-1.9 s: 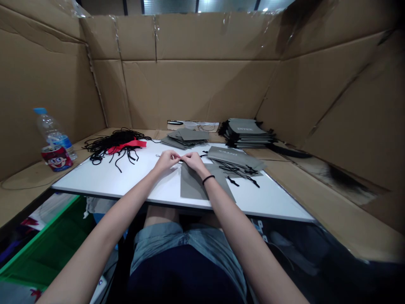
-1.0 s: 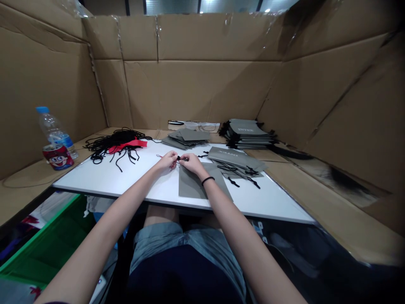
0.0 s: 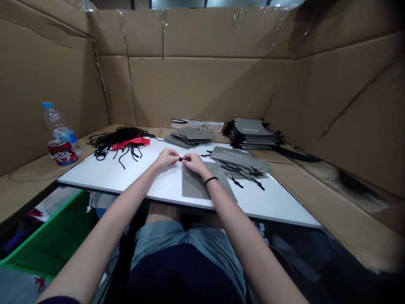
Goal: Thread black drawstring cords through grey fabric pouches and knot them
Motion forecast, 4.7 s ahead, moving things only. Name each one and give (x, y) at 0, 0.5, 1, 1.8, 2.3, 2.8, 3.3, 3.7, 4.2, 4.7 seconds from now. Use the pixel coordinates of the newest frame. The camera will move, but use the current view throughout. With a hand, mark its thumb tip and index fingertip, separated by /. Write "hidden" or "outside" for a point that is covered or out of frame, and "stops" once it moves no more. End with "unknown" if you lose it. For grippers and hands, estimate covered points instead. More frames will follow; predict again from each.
right hand: (183, 161)/(180, 162) (184, 160)/(182, 162) (184, 160)/(183, 163) (183, 161)/(186, 166) (186, 156)/(190, 160) (183, 160)/(183, 165) (182, 161)/(183, 164) (183, 159)/(184, 163) (181, 162)/(182, 157) (178, 163)/(176, 162)

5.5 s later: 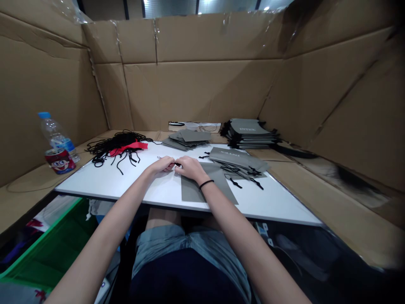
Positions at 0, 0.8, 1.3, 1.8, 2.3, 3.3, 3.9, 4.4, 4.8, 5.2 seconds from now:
left hand: (174, 164)/(169, 164) (180, 162)/(170, 168) (179, 163)/(168, 166) (177, 155)/(170, 164) (180, 164)/(172, 168) (180, 161)/(170, 165) (178, 161)/(168, 165) (178, 155)/(170, 164) (178, 161)/(171, 163) (178, 158)/(173, 162)

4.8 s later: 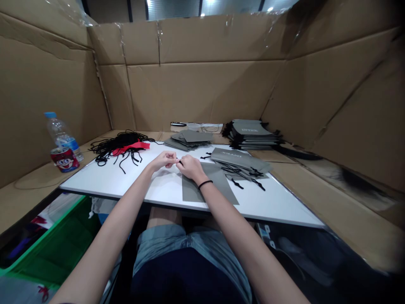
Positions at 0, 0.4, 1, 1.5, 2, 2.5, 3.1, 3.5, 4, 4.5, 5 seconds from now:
grey fabric pouch: (203, 183) (203, 183) (206, 185) (195, 112) (193, 142) (200, 140) (202, 146) (203, 144) (205, 144) (204, 143) (206, 148)
black drawstring cord: (180, 161) (180, 160) (179, 164) (189, 157) (175, 165) (182, 161) (182, 162) (183, 159) stops
left hand: (180, 161)/(173, 162) (180, 158)/(175, 162) (174, 145)/(174, 160) (173, 148)/(174, 156) (173, 148)/(180, 158) (181, 164)/(179, 167) (178, 162)/(179, 158) (180, 160)/(181, 156) (178, 158)/(179, 153) (176, 156)/(177, 153) (176, 158)/(178, 157)
right hand: (178, 162)/(180, 165) (178, 161)/(181, 164) (183, 165)/(181, 167) (224, 109)/(228, 104) (212, 148)/(218, 151) (219, 149)/(224, 152) (222, 149)/(228, 151) unknown

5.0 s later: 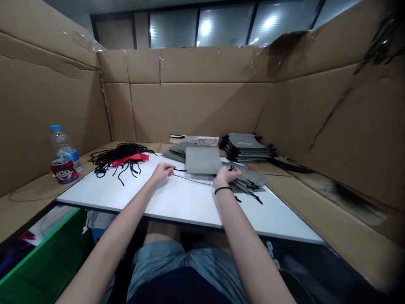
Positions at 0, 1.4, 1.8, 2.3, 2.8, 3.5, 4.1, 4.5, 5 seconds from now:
grey fabric pouch: (203, 160) (210, 170) (210, 171) (211, 170) (211, 170) (211, 170) (205, 168) stops
left hand: (174, 170)/(177, 169) (179, 170)/(179, 172) (181, 177)/(179, 179) (181, 177)/(179, 181) (183, 175)/(181, 180) (182, 176)/(178, 181) (181, 173)/(184, 173) (180, 175)/(184, 173) (178, 176)/(182, 175)
right hand: (225, 167)/(233, 164) (184, 170)/(182, 174) (185, 172)/(182, 175) (186, 171)/(184, 175) (186, 170)/(185, 174) (187, 169)/(185, 171) (181, 172)/(182, 175) (182, 171)/(184, 177) (181, 174)/(183, 179)

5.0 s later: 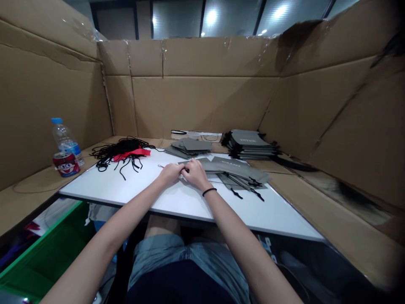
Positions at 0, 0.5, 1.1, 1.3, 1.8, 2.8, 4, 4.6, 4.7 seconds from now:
right hand: (183, 169)/(185, 175) (182, 166)/(184, 173) (185, 166)/(183, 169) (186, 166)/(182, 168) (184, 168)/(182, 169) (184, 168)/(181, 168) (184, 168)/(182, 166) (185, 169)/(185, 171) (185, 169)/(186, 171)

